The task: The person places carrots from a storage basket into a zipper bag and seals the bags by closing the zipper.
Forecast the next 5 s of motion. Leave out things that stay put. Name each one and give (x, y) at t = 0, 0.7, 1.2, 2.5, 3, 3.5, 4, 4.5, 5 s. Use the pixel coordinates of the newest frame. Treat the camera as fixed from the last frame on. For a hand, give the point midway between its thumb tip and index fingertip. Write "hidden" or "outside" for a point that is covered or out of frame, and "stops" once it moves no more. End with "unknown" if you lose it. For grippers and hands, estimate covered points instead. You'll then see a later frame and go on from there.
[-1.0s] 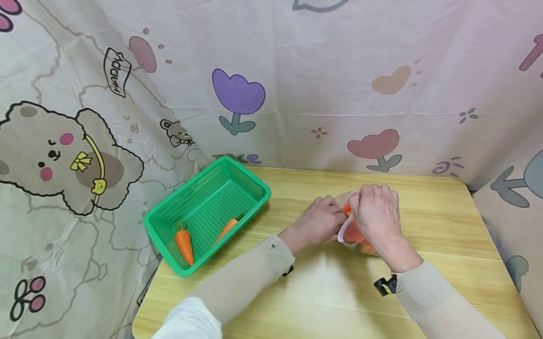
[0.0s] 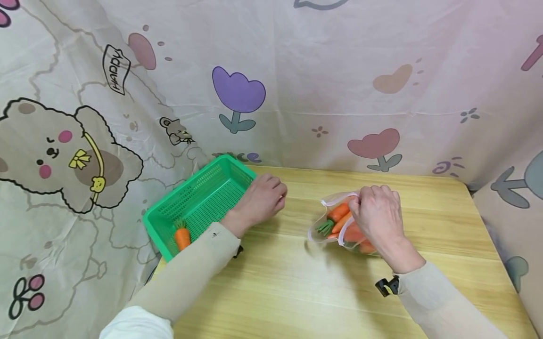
slender orange carrot with green top: (228, 226) (228, 226) (228, 226) (209, 235) (213, 217) (217, 213) (217, 213) (217, 200) (224, 185)
left hand: (277, 197) (222, 202) (223, 220) (202, 230) (192, 215) (194, 211) (193, 214) (195, 206) (198, 192)

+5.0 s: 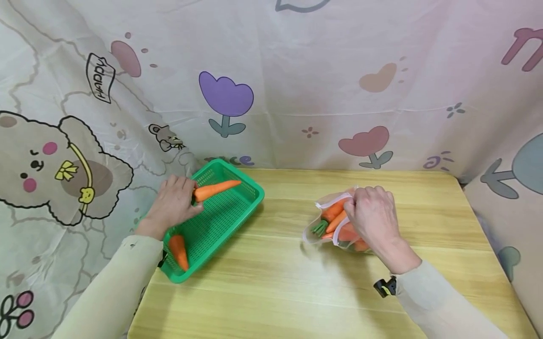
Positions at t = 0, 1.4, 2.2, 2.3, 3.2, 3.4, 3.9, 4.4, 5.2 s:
slender orange carrot with green top: (215, 189) (320, 220) (341, 212) stops
left hand: (190, 197) (299, 226) (338, 220) (339, 220) (317, 217) (295, 212) (225, 204) (183, 218) (171, 239)

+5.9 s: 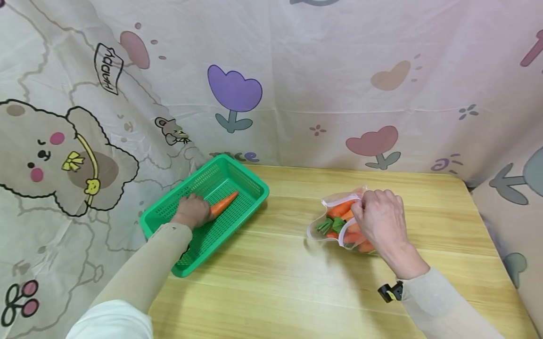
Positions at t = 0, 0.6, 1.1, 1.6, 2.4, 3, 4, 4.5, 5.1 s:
thick orange carrot with green top: (221, 205) (222, 204) (222, 205) (220, 196) (234, 189) (293, 219) (345, 210) (341, 213) (343, 217)
left hand: (200, 218) (201, 216) (202, 214) (198, 208) (208, 201) (264, 228) (334, 215) (317, 200) (325, 207)

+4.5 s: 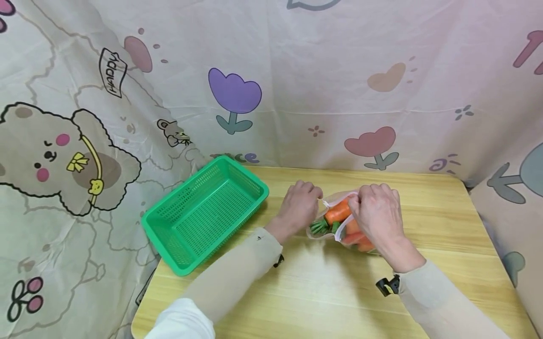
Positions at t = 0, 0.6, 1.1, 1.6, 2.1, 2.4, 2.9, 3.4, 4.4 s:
clear zipper bag: (345, 226) (348, 226) (341, 221) (336, 223) (324, 204) (328, 216) (321, 228) (321, 224) (325, 223)
thick orange carrot with green top: (339, 212) (341, 216) (339, 213) (340, 198) (325, 196) (330, 198) (327, 207) hidden hidden
left hand: (315, 200) (323, 207) (311, 196) (284, 184) (277, 198) (271, 195) (269, 202) (265, 206) (274, 200)
right hand: (358, 203) (361, 201) (355, 241) (394, 206) (371, 208) (378, 198) (364, 208) (368, 208) (365, 203)

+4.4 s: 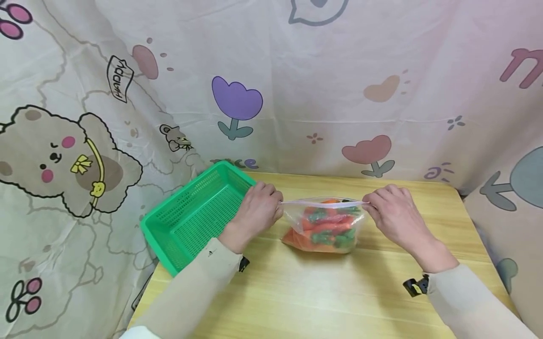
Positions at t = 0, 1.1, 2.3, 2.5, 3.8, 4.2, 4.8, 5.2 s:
right hand: (362, 207) (367, 204) (372, 207) (371, 207) (371, 204) (372, 202) (277, 212) (270, 212)

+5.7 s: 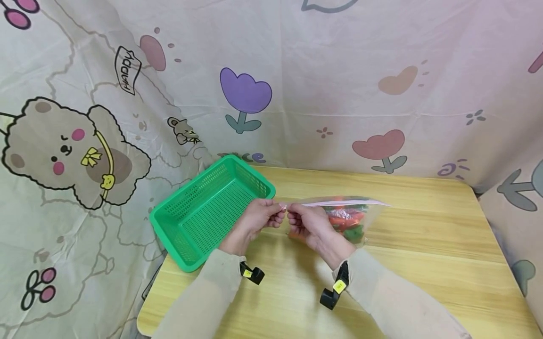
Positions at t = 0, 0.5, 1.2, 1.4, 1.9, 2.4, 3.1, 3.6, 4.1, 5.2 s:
clear zipper bag: (339, 219) (328, 218) (331, 218) (331, 219) (330, 219) (327, 222) (325, 223) (326, 222) (327, 221) (340, 188)
left hand: (279, 210) (276, 203) (283, 203) (283, 203) (283, 204) (281, 204) (282, 203) (281, 203) (282, 202) (295, 177)
right hand: (283, 210) (301, 201) (302, 202) (303, 203) (304, 202) (319, 202) (334, 201) (339, 201) (356, 201) (390, 180)

